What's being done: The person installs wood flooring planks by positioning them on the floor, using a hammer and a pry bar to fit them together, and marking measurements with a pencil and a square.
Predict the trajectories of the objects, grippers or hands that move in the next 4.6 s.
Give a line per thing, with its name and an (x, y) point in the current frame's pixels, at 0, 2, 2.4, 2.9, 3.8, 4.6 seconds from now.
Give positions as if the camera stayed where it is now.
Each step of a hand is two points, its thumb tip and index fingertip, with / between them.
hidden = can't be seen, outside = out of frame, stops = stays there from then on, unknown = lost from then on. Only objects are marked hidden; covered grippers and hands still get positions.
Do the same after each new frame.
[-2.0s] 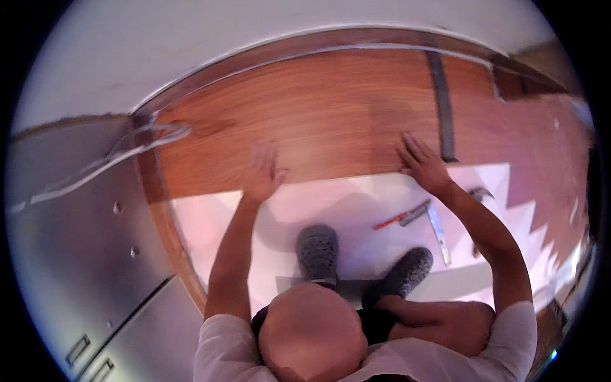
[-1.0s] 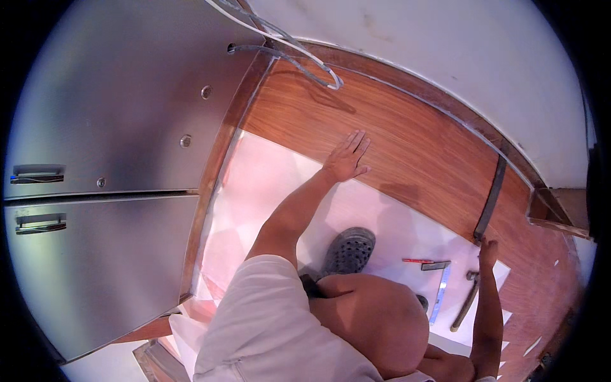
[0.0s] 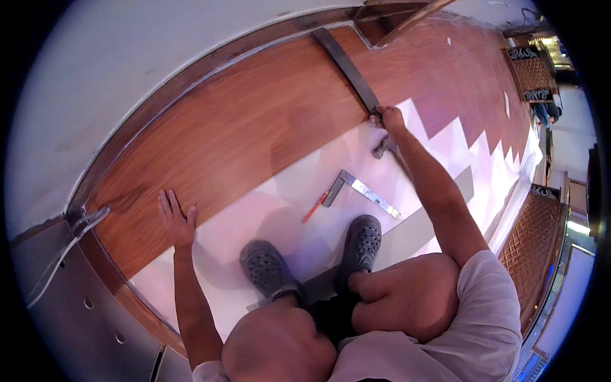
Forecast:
dark flat metal pry bar: (349, 71) (362, 58) stops
metal try square: (358, 187) (358, 187) (358, 187) (367, 182) (436, 243) (424, 240)
red pencil: (315, 207) (315, 207) (315, 207) (315, 207) (352, 214) (408, 230)
left hand: (194, 206)/(171, 189) (288, 121)/(292, 110) (289, 122)/(294, 109) (312, 208)/(299, 199) (347, 219)/(340, 218) unknown
right hand: (379, 106)/(374, 111) (317, 122)/(312, 109) (365, 188)/(367, 175) (372, 194)/(374, 184) (375, 217)/(373, 195) (403, 241)/(413, 232)

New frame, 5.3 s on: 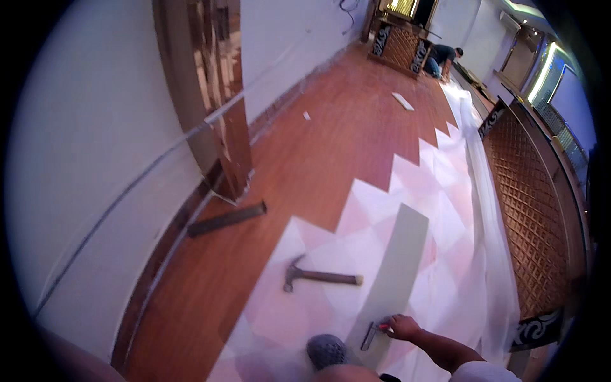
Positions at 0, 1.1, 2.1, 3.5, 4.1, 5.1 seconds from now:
claw hammer: (320, 276) (320, 276) (320, 276) (312, 368) outside outside
metal try square: (376, 328) (401, 333) stops
red pencil: (385, 327) (383, 304) (389, 310) (311, 373) outside outside
left hand: (230, 335)/(225, 310) (271, 261)/(273, 253) (289, 255)/(300, 242) (287, 234)/(296, 222) (274, 234)/(286, 225) (222, 252)/(237, 243)
right hand: (388, 334)/(390, 325) (379, 310)/(384, 301) (384, 318)/(391, 307) (299, 376)/(307, 380) outside outside

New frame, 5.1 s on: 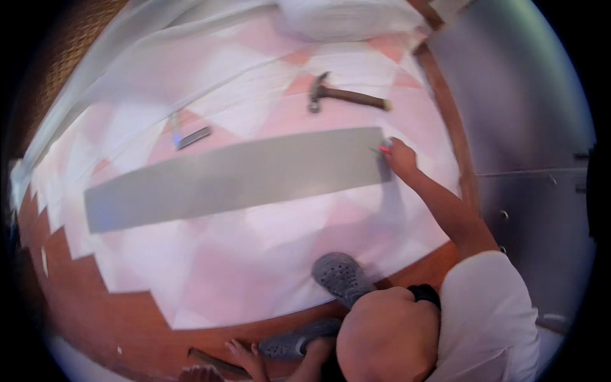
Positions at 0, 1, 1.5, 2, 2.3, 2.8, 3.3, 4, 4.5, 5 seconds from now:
red pencil: (384, 149) (408, 166) (418, 173) (415, 181) (384, 165) (244, 201) (241, 133) (244, 149) (255, 137) (287, 185)
wood flooring plank with grey underside: (239, 176) (216, 180) (210, 213) (223, 240) (207, 250) (202, 222) (216, 180) (193, 192) (197, 186) (217, 237)
left hand: (253, 346)/(234, 341) (207, 193)/(212, 186) (233, 241)/(237, 233) (238, 254)/(247, 249) (240, 244)/(251, 241) (225, 274)/(218, 268) (209, 310)/(194, 309) (210, 307)/(193, 305) (209, 310)/(192, 307) (204, 313)/(188, 313)
right hand: (385, 150)/(391, 140) (417, 142)/(410, 152) (413, 176)/(424, 183) (413, 189)/(425, 189) (376, 177)/(381, 180) (243, 210)/(252, 194) (232, 140)/(251, 143) (234, 155)/(252, 148) (244, 141)/(260, 142) (276, 191)/(293, 195)

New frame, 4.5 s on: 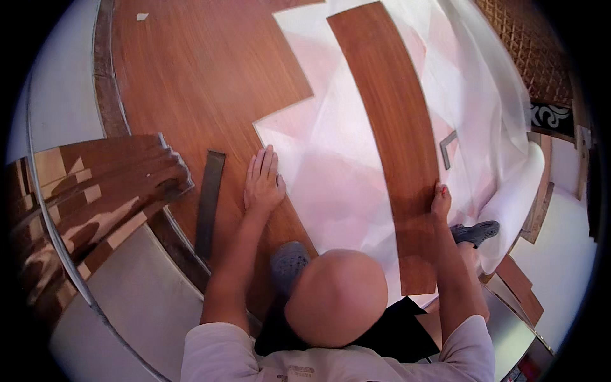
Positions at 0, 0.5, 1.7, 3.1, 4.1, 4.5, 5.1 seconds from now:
red pencil: (443, 190) (422, 222) (393, 268) (396, 276) (389, 268) (391, 269) (400, 273)
wood flooring plank with grey underside: (403, 143) (373, 172) (329, 209) (330, 210) (328, 211) (326, 207) (335, 214)
left hand: (278, 175)/(275, 153) (276, 172)/(271, 151) (288, 187)/(289, 201) (287, 190)/(290, 203) (280, 173)/(269, 172) (271, 140)/(260, 121) (275, 151)/(270, 133)
right hand: (441, 183)/(437, 191) (417, 215)/(413, 226) (387, 260)/(385, 269) (389, 268)/(389, 280) (385, 261)/(384, 272) (386, 262)/(384, 271) (395, 265)/(393, 275)

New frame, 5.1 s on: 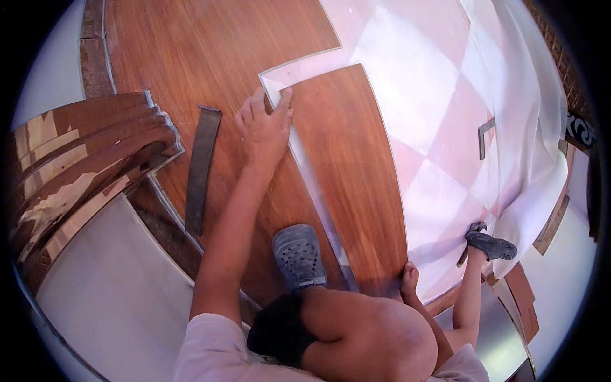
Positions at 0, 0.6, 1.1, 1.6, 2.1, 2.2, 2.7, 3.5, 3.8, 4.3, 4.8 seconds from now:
red pencil: (412, 271) (407, 264) (406, 265) (406, 265) (406, 264) (405, 263) (404, 262) (412, 271) (408, 243) (421, 262) (422, 262)
wood flooring plank with grey underside: (355, 196) (353, 191) (356, 190) (356, 194) (356, 193) (355, 194) (353, 192) (360, 195) (359, 193) (370, 195) (371, 197)
left hand: (291, 112)/(287, 89) (291, 109)/(281, 87) (330, 98)/(321, 74) (291, 101)/(290, 79) (299, 79)/(292, 79) (300, 77)/(290, 79) (297, 78)/(285, 81) (289, 97)/(283, 83) (293, 101)/(287, 84) (320, 104)/(330, 81) (319, 105)/(330, 85)
right hand: (408, 262)/(404, 272) (402, 256)/(400, 266) (403, 256)/(401, 267) (403, 256)/(398, 263) (402, 255)/(397, 262) (402, 255)/(396, 262) (402, 254)/(397, 263) (408, 261)/(403, 270) (405, 233)/(400, 242) (417, 249)/(411, 259) (417, 250)/(412, 260)

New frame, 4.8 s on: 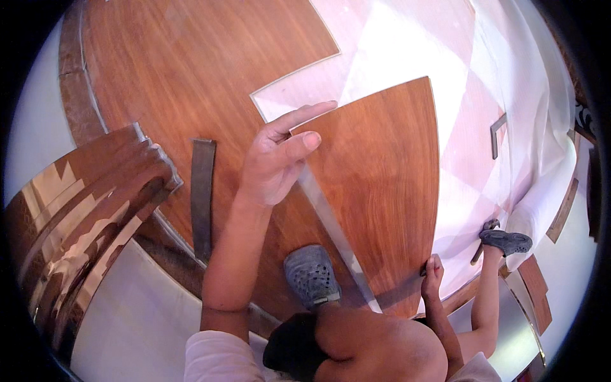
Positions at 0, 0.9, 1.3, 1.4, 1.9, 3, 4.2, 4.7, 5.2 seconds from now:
red pencil: (436, 267) (431, 261) (431, 260) (430, 261) (417, 247) (437, 229) stops
wood flooring plank with grey underside: (382, 215) (372, 217) (371, 218) (371, 218) (362, 213) (357, 203) (361, 199) (366, 183) (391, 177)
left hand: (317, 137)/(328, 106) (255, 132)/(289, 112) (271, 140)/(294, 116) (265, 137)/(285, 117) (268, 136)/(275, 117) (258, 122)/(269, 113) (278, 119)/(265, 100) (282, 123)/(268, 99) (354, 201)/(356, 189)
right hand: (431, 257)/(426, 267) (426, 254)/(421, 263) (425, 253)/(421, 263) (424, 253)/(419, 262) (413, 239)/(411, 244) (398, 243)/(397, 246) (411, 238)/(408, 250) (406, 233)/(400, 243) (432, 125)/(415, 145)

